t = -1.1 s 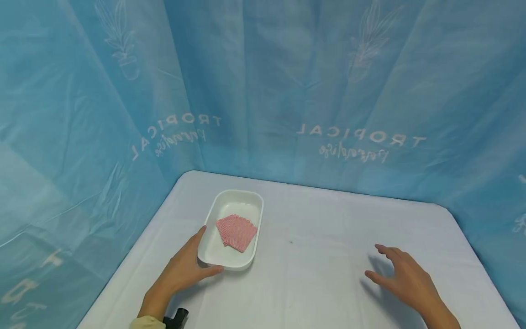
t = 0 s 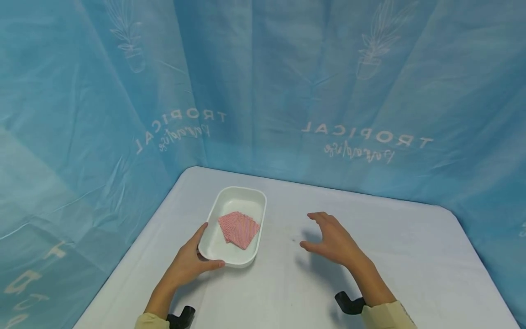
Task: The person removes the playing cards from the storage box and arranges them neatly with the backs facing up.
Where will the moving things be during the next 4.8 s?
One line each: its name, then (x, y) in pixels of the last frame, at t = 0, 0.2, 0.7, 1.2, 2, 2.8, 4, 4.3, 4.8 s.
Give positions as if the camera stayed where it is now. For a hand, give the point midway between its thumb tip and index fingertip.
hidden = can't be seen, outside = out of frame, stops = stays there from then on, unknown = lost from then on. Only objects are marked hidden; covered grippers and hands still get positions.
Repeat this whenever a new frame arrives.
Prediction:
right hand: (305, 230) (293, 226) (270, 226) (261, 224) (243, 221) (231, 222) (241, 235) stops

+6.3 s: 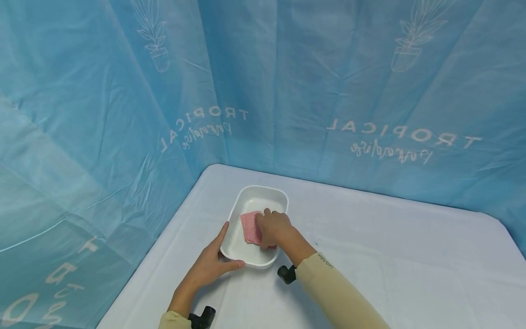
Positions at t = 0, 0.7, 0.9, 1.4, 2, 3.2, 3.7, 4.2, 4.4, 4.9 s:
red-backed playing card: (259, 230) (259, 230) (259, 230) (261, 228) (262, 226) (275, 217) (283, 220) (294, 217) (297, 218) (302, 225)
right hand: (261, 235) (259, 232) (260, 232) (261, 228) (261, 223) (271, 217) (280, 217) (293, 215) (296, 217) (302, 223)

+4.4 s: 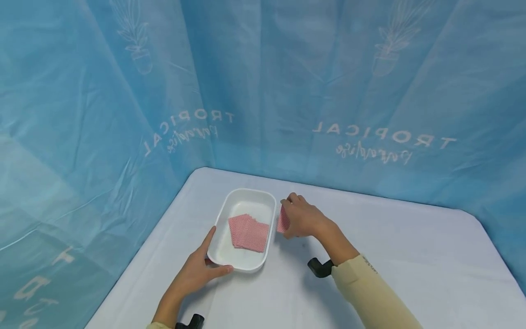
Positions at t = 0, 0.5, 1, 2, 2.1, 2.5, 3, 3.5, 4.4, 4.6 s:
red-backed playing card: (284, 220) (289, 227) (288, 230) (289, 229) (290, 229) (296, 229) stops
right hand: (284, 219) (289, 224) (291, 231) (288, 231) (289, 230) (286, 224) (284, 220) (278, 217) (261, 218) (259, 220)

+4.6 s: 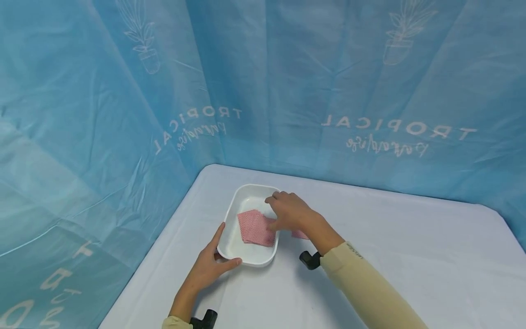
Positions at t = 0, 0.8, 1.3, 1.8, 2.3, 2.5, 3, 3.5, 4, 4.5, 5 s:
red-backed playing card: (263, 231) (261, 229) (261, 229) (259, 229) (258, 226) (258, 226) (263, 220) (266, 230) (261, 230) stops
right hand: (268, 216) (261, 233) (265, 237) (262, 234) (255, 227) (257, 226) (262, 220) (263, 225) (257, 231) stops

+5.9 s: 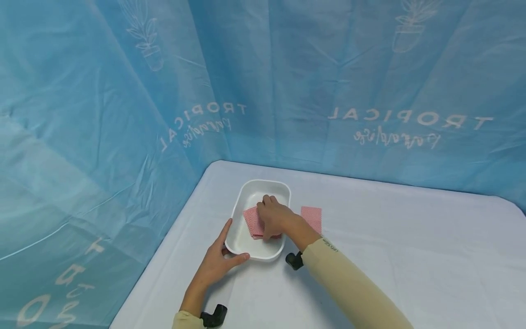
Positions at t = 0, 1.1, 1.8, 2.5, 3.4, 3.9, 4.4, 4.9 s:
red-backed playing card: (263, 223) (269, 213) (291, 206) (313, 211) (332, 220) (335, 223) stops
right hand: (262, 224) (269, 213) (291, 207) (312, 212) (332, 221) (336, 225) (325, 218) (315, 211)

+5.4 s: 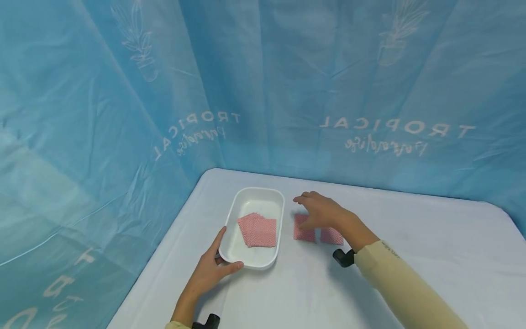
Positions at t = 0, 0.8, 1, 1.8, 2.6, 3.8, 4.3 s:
right hand: (298, 215) (271, 213) (266, 216) (259, 227) (264, 237) (259, 233) (257, 228)

